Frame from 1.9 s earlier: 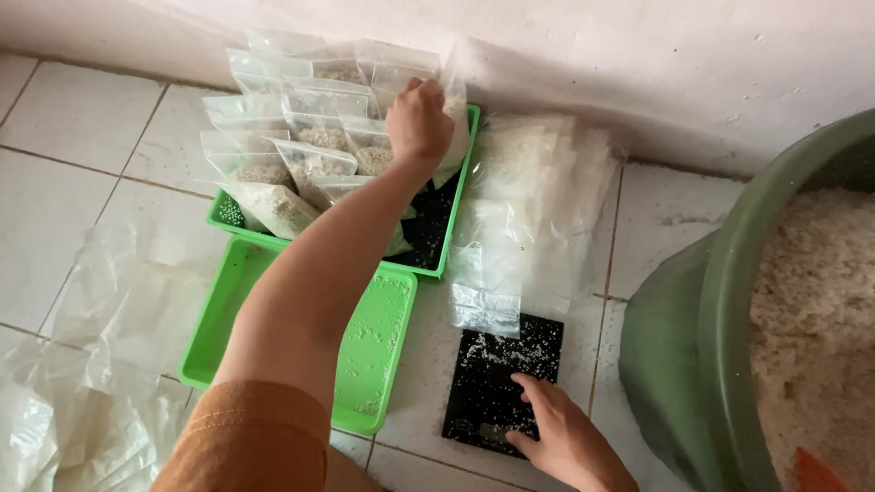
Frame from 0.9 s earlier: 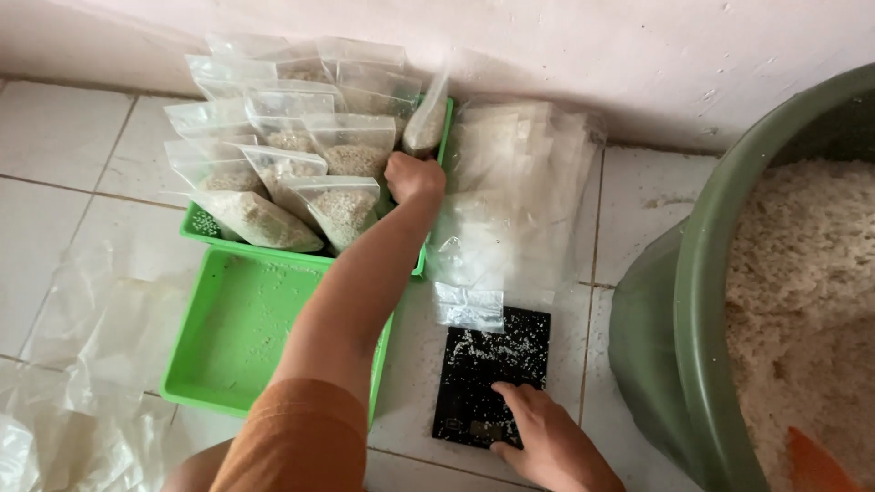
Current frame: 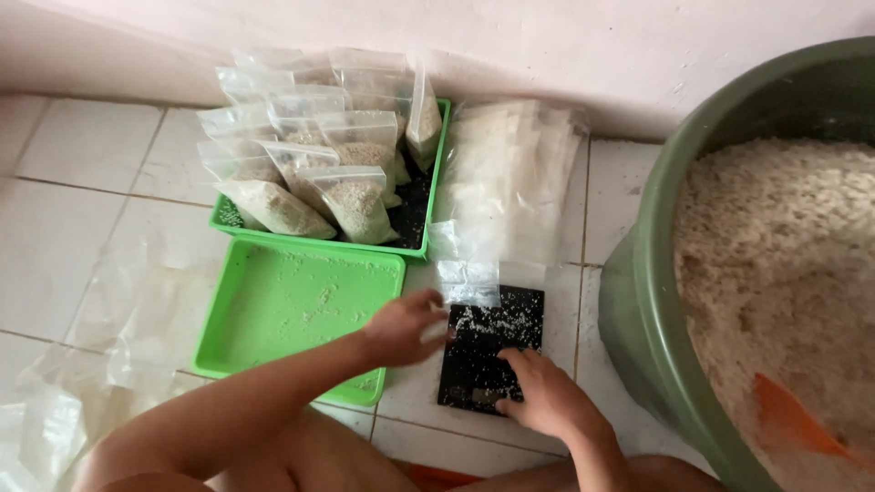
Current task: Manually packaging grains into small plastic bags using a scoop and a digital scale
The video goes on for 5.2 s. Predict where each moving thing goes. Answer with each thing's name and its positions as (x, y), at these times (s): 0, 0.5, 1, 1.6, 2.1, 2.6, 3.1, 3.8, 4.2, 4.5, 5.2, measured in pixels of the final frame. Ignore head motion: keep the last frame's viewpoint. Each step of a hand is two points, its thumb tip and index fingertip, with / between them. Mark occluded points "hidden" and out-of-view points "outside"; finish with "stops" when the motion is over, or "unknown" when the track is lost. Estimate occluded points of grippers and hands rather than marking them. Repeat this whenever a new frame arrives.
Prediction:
clear zip bag: (476, 254) (476, 254) (479, 264) (486, 441) (474, 424) (484, 424) (465, 421) (470, 472) outside outside outside
left hand: (455, 336)/(452, 321) (487, 349)/(482, 301) (473, 304)/(478, 308) (465, 399)/(484, 392) (450, 407)/(452, 371) (489, 468)/(444, 369) (495, 453)/(441, 362) outside/(469, 445) outside outside outside
right hand: (498, 405)/(500, 353) (509, 425)/(514, 371) (511, 419)/(517, 363) (497, 411)/(498, 391) (517, 426)/(514, 415) (486, 470)/(529, 399) outside/(479, 412) (482, 486)/(518, 390) outside/(512, 394) outside/(510, 392) outside/(483, 409)

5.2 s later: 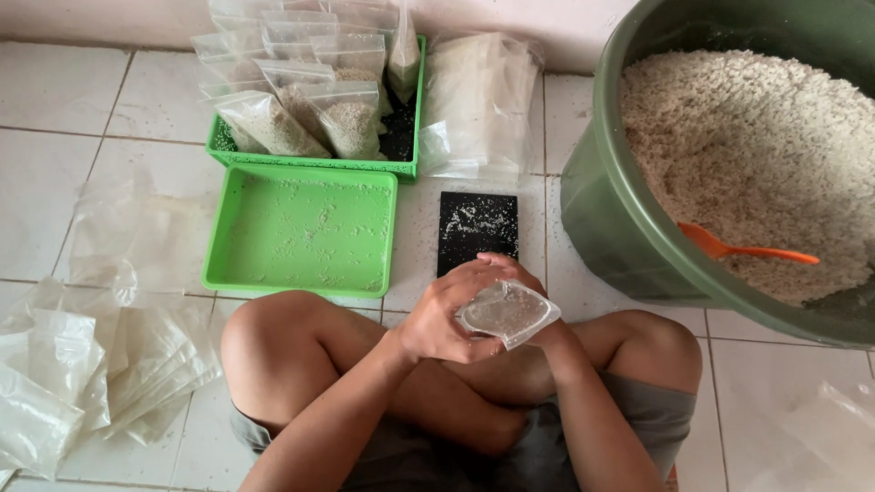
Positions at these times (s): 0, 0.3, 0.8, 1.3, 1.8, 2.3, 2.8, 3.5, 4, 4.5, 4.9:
clear zip bag: (507, 312) (509, 314) (502, 315) (492, 288) (799, 134) (739, 107) (736, 120) (754, 122) (753, 120) (759, 118) (748, 125)
orange plastic scoop: (719, 247) (719, 247) (719, 247) (719, 247) (719, 247) (719, 247) (703, 243) (758, 237) (811, 220) outside (787, 120)
left hand: (509, 342)/(509, 279) (512, 347)/(513, 273) (505, 349)/(513, 269) (491, 325)/(495, 255) (801, 205)/(820, 45) (747, 160)/(724, 56) (742, 180)/(721, 73) (756, 181)/(729, 72) (747, 183)/(722, 72) (755, 187)/(730, 71) (747, 185)/(725, 77)
right hand: (483, 328)/(484, 255) (493, 291)/(490, 249) (492, 283)/(484, 253) (475, 311)/(496, 251) (471, 320)/(478, 274) (741, 336)/(747, 304) (715, 239)/(724, 259) (776, 242)/(792, 277) (839, 251)/(831, 268) outside (824, 156)/(828, 181)

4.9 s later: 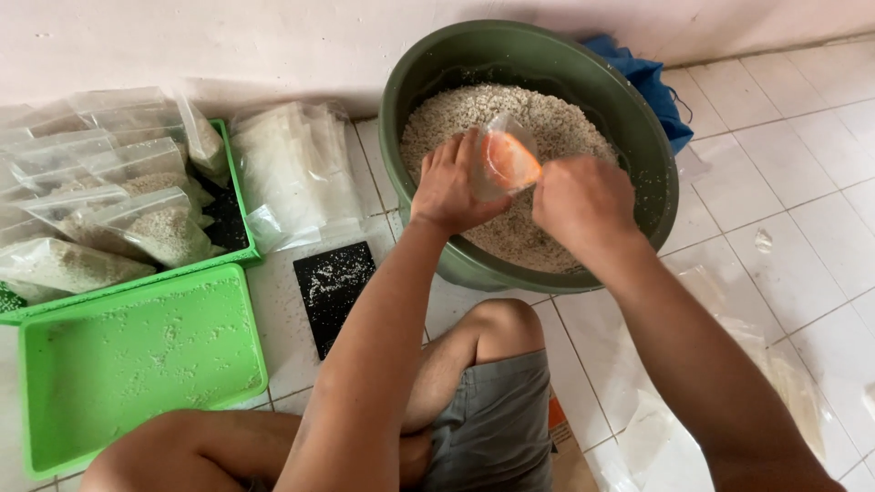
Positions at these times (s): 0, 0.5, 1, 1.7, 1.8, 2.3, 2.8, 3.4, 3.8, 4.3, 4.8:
clear zip bag: (500, 160) (500, 158) (495, 155) (501, 154) (500, 153) (497, 152) (495, 153) (496, 152) (492, 149) stops
orange plastic scoop: (514, 161) (564, 196) (521, 220) (583, 128) (565, 129) (580, 112) (517, 199) (581, 140) (541, 135) (587, 97) (504, 194)
left hand: (516, 204)/(474, 127) (506, 202)/(469, 128) (505, 196)/(461, 122) (512, 196)/(464, 123) (512, 202)/(463, 121) (509, 195)/(461, 123) (506, 195)/(459, 124) (507, 196)/(456, 122) (511, 187)/(448, 113) (503, 182)/(445, 113) (501, 183)/(445, 114)
right hand: (542, 182)/(554, 194) (588, 215)/(593, 226) (530, 218)/(560, 234) (619, 164)/(612, 157) (591, 165)/(591, 172) (609, 150)/(614, 157) (526, 197)/(540, 216) (607, 171)/(610, 167) (572, 170)/(576, 180) (623, 137)/(624, 143) (523, 199)/(529, 213)

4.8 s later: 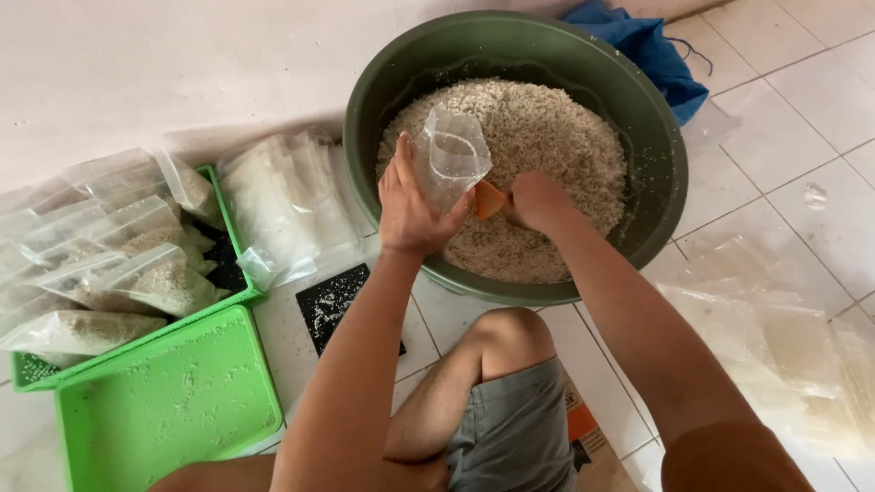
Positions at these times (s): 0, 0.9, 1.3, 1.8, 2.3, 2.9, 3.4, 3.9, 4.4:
orange plastic scoop: (489, 200) (533, 123) (484, 147) (533, 188) (523, 222) (535, 153) (482, 147) (553, 107) (492, 221)
right hand: (511, 202)/(520, 216) (582, 160)/(580, 151) (528, 174)/(539, 189) (554, 196)/(566, 199) (536, 219)/(549, 229) (579, 181)/(577, 182) (523, 180)/(537, 190) (592, 140)/(598, 142) (504, 212)/(530, 227)

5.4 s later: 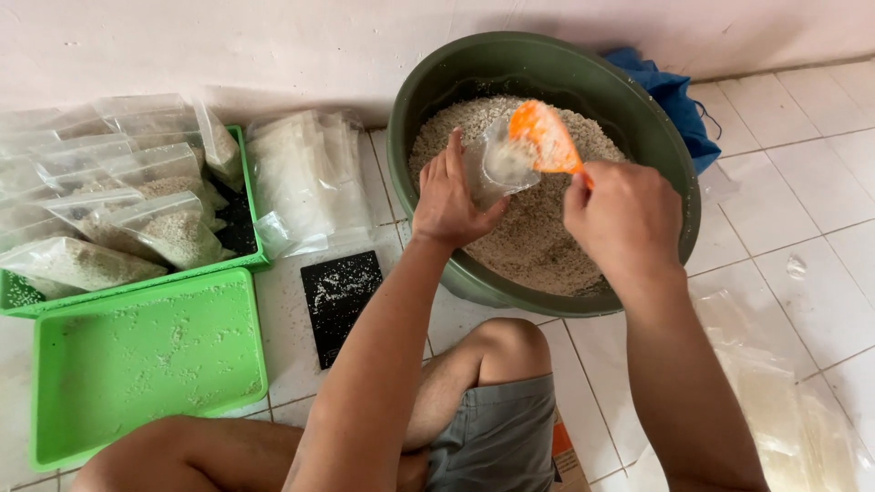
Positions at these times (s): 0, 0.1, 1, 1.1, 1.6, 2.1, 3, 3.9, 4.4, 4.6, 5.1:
orange plastic scoop: (548, 141) (532, 149) (540, 180) (543, 178) (578, 130) (525, 143) (546, 183) (535, 135) (566, 171) (529, 194) (553, 178)
left hand: (505, 201)/(454, 130) (506, 201)/(455, 130) (490, 198)/(454, 131) (491, 198)/(454, 130) (493, 199)/(452, 132) (492, 197)/(450, 129) stops
right hand: (580, 182)/(585, 190) (567, 185)/(578, 199) (556, 190)/(568, 208) (557, 183)/(576, 209) (618, 177)/(615, 168) (561, 182)/(570, 189) (571, 190)/(581, 215) (576, 175)/(583, 184) (584, 194)/(597, 203) (544, 204)/(552, 218) (579, 201)/(577, 202)

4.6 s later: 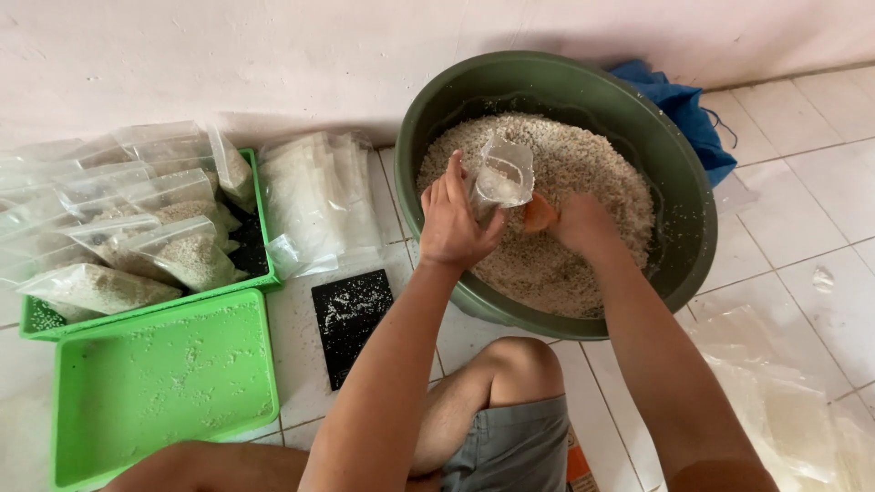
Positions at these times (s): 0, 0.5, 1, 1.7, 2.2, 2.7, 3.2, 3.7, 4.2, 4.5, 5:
clear zip bag: (499, 176) (499, 178) (500, 177) (501, 176) (501, 177) (499, 179) (500, 176) (502, 177) (533, 212) (565, 211) (435, 320)
orange plastic scoop: (539, 213) (562, 198) (566, 154) (560, 215) (553, 214) (569, 156) (598, 159) (550, 278) stops
left hand: (500, 212)/(455, 152) (499, 213)/(454, 152) (500, 216)/(454, 152) (498, 213)/(454, 151) (498, 212)/(454, 152) (503, 211)/(453, 154) (496, 209)/(451, 153) (497, 214)/(455, 153) (481, 214)/(451, 173) (486, 209)/(468, 187) (350, 294)/(364, 272)
right hand: (554, 223)/(563, 236) (589, 220)/(588, 221) (598, 190)/(600, 194) (578, 231)/(591, 240) (585, 227)/(590, 243) (610, 193)/(603, 187) (629, 201)/(639, 203) (527, 222)/(548, 190) (569, 182)/(562, 182) (625, 177)/(619, 173) (497, 237)/(494, 238)

